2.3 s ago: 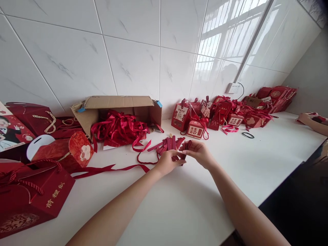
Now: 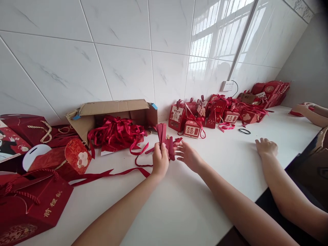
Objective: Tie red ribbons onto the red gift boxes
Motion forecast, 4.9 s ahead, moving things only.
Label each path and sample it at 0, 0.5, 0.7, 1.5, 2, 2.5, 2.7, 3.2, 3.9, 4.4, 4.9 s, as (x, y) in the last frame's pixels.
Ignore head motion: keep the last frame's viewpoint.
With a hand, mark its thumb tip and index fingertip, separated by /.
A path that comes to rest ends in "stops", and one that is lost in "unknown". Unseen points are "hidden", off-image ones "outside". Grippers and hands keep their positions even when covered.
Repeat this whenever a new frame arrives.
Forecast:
small bunch of red handle strips: (161, 135) (177, 138) (180, 137) (204, 130) (204, 133) (241, 124) stops
left hand: (164, 143)/(166, 150) (175, 151)/(176, 153) (178, 153)/(179, 152) (183, 160)/(184, 166) (182, 160)/(184, 165) (142, 143)/(143, 139) (142, 146)/(139, 143) (143, 146)/(141, 146) (174, 146)/(174, 148) (173, 148)/(175, 147) (173, 150)/(175, 150)
right hand: (182, 140)/(176, 145) (178, 146)/(172, 150) (183, 141)/(179, 144) (202, 131)/(200, 133) (206, 131)/(202, 131) (198, 133)/(190, 132) (196, 134)/(188, 133) (194, 135)/(186, 135) (177, 146)/(172, 148) (177, 147)/(175, 150) (175, 149)/(173, 153)

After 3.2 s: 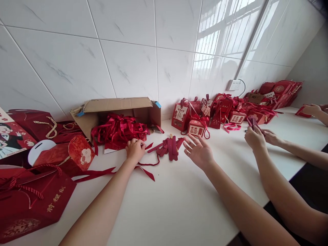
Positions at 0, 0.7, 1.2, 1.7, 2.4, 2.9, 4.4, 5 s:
large bundle of red handle strips: (171, 148) (171, 148) (171, 148) (171, 148) (171, 148) (171, 148) (171, 148) (185, 141)
left hand: (145, 144)/(143, 144) (177, 146)/(177, 148) (176, 148)/(178, 147) (176, 149)/(177, 150) (176, 152)/(178, 153) (175, 151)/(177, 154) (174, 149)/(164, 147) (177, 136)/(174, 135)
right hand: (198, 135)/(189, 135) (180, 146)/(175, 147) (180, 147)/(177, 150) (178, 149)/(176, 153) (178, 149)/(176, 151) (177, 151)/(175, 151) (188, 148)/(187, 149) (189, 145)/(187, 142)

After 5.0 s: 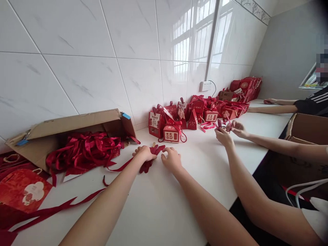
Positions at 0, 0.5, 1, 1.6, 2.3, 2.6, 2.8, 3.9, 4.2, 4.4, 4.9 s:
small bunch of red handle strips: (224, 126) (224, 126) (224, 126) (224, 126) (178, 144) (169, 147) (157, 152) hidden hidden hidden hidden
large bundle of red handle strips: (152, 155) (149, 153) (144, 150) (127, 173) (127, 178) (127, 179) (127, 177) (144, 164) (151, 163) (153, 163) (148, 165)
left hand: (153, 147)/(150, 146) (151, 150)/(148, 149) (146, 149)/(144, 147) (130, 161)/(131, 160) (132, 167)/(135, 160) (133, 165)/(137, 160) (134, 166)/(137, 162) (143, 168)/(140, 158) (148, 175)/(143, 154) (146, 179)/(139, 154) (134, 170)/(142, 164)
right hand: (164, 155)/(163, 152) (163, 158)/(161, 157) (163, 156)/(161, 156) (157, 156)/(155, 157) (172, 152)/(177, 141) (165, 152)/(166, 151) (155, 157)/(156, 158) (127, 168)/(131, 164) (143, 156)/(142, 159) (150, 150)/(148, 157) (133, 164)/(140, 161)

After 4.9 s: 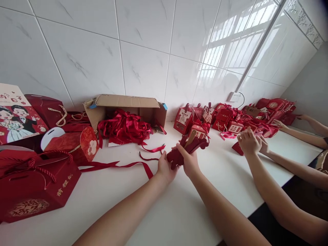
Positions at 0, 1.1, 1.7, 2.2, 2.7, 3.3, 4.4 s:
large bundle of red handle strips: (186, 150) (186, 150) (181, 154) (172, 166) (181, 154) (182, 154) (175, 145)
left hand: (167, 151)/(175, 148) (173, 150)/(178, 146) (172, 135)/(176, 136) (161, 120)/(159, 116) (181, 142)/(183, 140) (176, 139)/(177, 137) (159, 134)/(158, 132)
right hand: (179, 144)/(181, 144) (193, 142)/(195, 144) (172, 151)/(172, 155) (165, 165)/(164, 166) (190, 139)/(176, 143) (180, 143)/(181, 148) (173, 135)/(167, 134)

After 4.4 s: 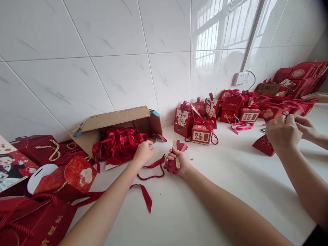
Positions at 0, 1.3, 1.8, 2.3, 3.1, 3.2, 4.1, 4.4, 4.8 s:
tangled bunch of red satin ribbons: (119, 146) (119, 146) (119, 146) (119, 146) (119, 149) (119, 149) (124, 151) stops
left hand: (156, 146)/(155, 144) (169, 161)/(175, 162) (167, 130)/(166, 131) (160, 132)/(160, 133) (146, 131)/(147, 132) (144, 129)/(145, 130) (172, 164)/(172, 160) (147, 159)/(144, 156) (143, 160)/(146, 159)
right hand: (170, 145)/(164, 145) (168, 147)/(166, 153) unknown

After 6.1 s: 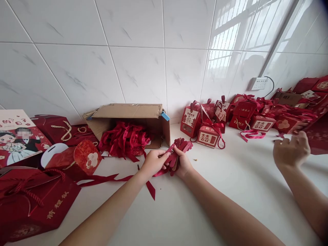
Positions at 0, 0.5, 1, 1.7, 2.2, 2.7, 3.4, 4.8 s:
large bundle of red handle strips: (175, 155) (172, 158) (184, 152) (178, 157) (175, 160) (175, 160) (164, 186) (170, 190)
tangled bunch of red satin ribbons: (124, 140) (124, 140) (123, 139) (123, 139) (119, 134) (123, 136) (127, 139) hidden
left hand: (172, 153)/(171, 157) (169, 147)/(173, 147) (146, 150)/(145, 144) (124, 148)/(123, 150) (119, 137)/(121, 137) (128, 147)/(127, 145) (172, 158)/(170, 158) unknown
right hand: (173, 145)/(170, 151) (167, 149)/(166, 154) (183, 140)/(183, 143) (173, 147)/(178, 153) (169, 151)/(176, 158) (169, 150)/(175, 158) (170, 207)/(170, 198) (169, 207)/(167, 197)

